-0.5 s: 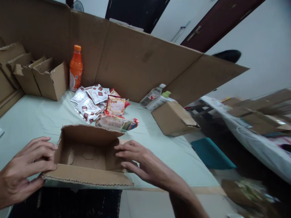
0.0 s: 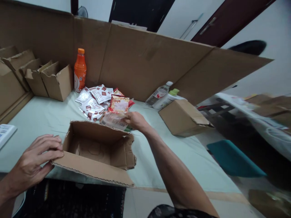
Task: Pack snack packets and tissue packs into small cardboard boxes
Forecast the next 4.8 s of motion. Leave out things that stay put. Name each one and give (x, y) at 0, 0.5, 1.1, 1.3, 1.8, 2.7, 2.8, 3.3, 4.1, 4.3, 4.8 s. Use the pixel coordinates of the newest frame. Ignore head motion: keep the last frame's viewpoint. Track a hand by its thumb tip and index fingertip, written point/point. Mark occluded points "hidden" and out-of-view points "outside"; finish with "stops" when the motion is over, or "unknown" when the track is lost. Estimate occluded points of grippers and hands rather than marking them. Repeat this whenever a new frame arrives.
long taped cardboard box: (98, 151) (94, 160) (94, 151) (99, 148) (100, 145) (103, 143) (103, 144) (102, 143) (225, 147) (217, 150) (217, 150)
long clear and red snack pack: (116, 121) (140, 108) (100, 146) (100, 146) (100, 146) hidden hidden hidden hidden hidden hidden
left hand: (52, 155)/(64, 157) (58, 153)/(66, 156) (59, 149)/(64, 143) (59, 147)/(56, 132) (71, 150)/(72, 132) (79, 138)/(88, 132) (80, 139)/(89, 136) (82, 139)/(92, 133) (100, 148)/(103, 142) (97, 152)/(102, 146) (64, 112)/(62, 103)
right hand: (125, 119)/(124, 121) (140, 133)/(143, 145) (108, 149)/(100, 143) (138, 146)/(129, 144) (135, 151)/(123, 147) (122, 171)/(115, 142) (119, 174)/(112, 145) (119, 171)/(109, 148) (232, 159)/(241, 151) (232, 167)/(257, 157) (92, 177)/(88, 159)

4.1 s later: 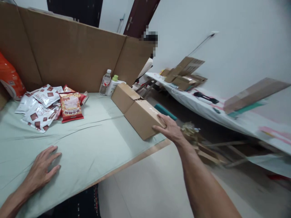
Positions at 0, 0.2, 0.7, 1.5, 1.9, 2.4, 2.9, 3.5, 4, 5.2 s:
small cardboard box with torn flaps: outside outside outside outside (21, 156) (25, 153) (28, 154) (27, 160) (38, 151) (44, 147)
red and yellow snack packet: (71, 107) (71, 107) (71, 107) (71, 107) (71, 107) (71, 110) (54, 122) outside (17, 159) (26, 144)
white snack pouch with brown squares: (48, 95) (48, 95) (48, 95) (48, 95) (48, 95) (48, 95) (48, 95) (48, 95) (48, 95) (53, 103)
left hand: (57, 164)/(61, 154) (53, 170)/(59, 160) outside outside outside outside outside outside outside/(2, 182) (8, 172)/(21, 161)
right hand: (154, 124)/(156, 116) (153, 130)/(161, 118) (50, 206)/(41, 185) (50, 187)/(45, 173) (54, 160)/(54, 145) (72, 109)/(76, 109) unknown

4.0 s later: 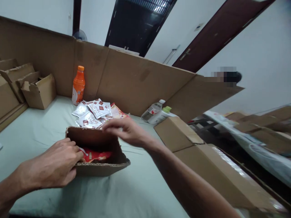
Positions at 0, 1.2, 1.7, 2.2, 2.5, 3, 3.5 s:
red and yellow snack packet: (95, 156) (101, 146) (98, 155) (98, 164) stops
white snack pouch with brown squares: (100, 108) (102, 111) (138, 94) (86, 143) (84, 147) (87, 149) (87, 149)
left hand: (72, 165)/(75, 168) (81, 162)/(86, 156) (80, 163)/(99, 165) unknown
right hand: (105, 129)/(101, 132) (103, 110)/(105, 111) (136, 117)/(142, 115) (105, 144)/(100, 144) (95, 149)/(92, 147) (109, 144)/(101, 138) (120, 147)/(114, 142)

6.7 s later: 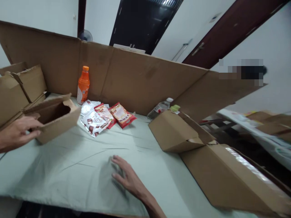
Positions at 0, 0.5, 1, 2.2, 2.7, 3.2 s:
small taped cardboard box with notched flaps: (54, 118) (100, 161) (100, 157) (103, 159) stops
red and yellow snack packet: (122, 115) (122, 115) (122, 115) (150, 160) (149, 164) hidden
left hand: (40, 128)/(44, 128) (66, 164)/(76, 172) (68, 163)/(81, 171) unknown
right hand: (113, 175)/(110, 160) (123, 186)/(129, 144) (135, 128)/(135, 125) (145, 150)/(148, 151) (149, 163)/(149, 163) unknown

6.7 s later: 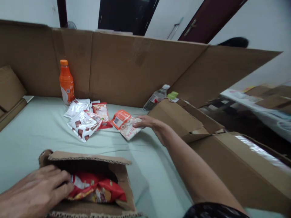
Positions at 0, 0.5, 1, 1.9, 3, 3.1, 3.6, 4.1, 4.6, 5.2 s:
small taped cardboard box with notched flaps: hidden (94, 180) (96, 176) (96, 175) (91, 173) (93, 172) (91, 178) (89, 175) (92, 175) (219, 172)
red and yellow snack packet: hidden (91, 200) (89, 204) (67, 183) (67, 183) (67, 183) hidden hidden hidden hidden
orange and white snack packet: (126, 124) (129, 148) (119, 156) (93, 178) (97, 173) (97, 173) hidden hidden hidden hidden
right hand: (132, 126)/(133, 124) (139, 154)/(139, 151) unknown

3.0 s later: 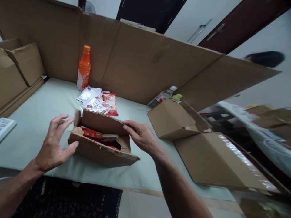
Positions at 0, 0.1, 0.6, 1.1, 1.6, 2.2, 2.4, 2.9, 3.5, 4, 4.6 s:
small taped cardboard box with notched flaps: (102, 140) (104, 140) (103, 143) (100, 142) (104, 142) (200, 155) (183, 147) stops
open small cardboard box: (9, 78) (9, 78) (9, 78) (9, 78) (9, 78) (9, 78) (9, 78) (9, 78) (4, 85) (91, 136) (92, 136)
left hand: (74, 138)/(75, 120) (73, 136)/(71, 116) (82, 135)/(85, 121) (82, 136)/(88, 130) (90, 145)/(97, 131) (104, 158)/(112, 150) (98, 158)/(107, 151) (42, 118)/(42, 106) outside (61, 141)/(68, 145) (58, 145)/(69, 140)
right hand: (124, 127)/(118, 128) (124, 125)/(118, 126) (123, 134)/(115, 133) (112, 166)/(107, 139) (120, 168)/(115, 142) (212, 166)/(223, 158) (209, 165)/(220, 158) (82, 181)/(77, 165) (86, 164)/(81, 156) (111, 164)/(117, 134) (110, 102)/(112, 102)

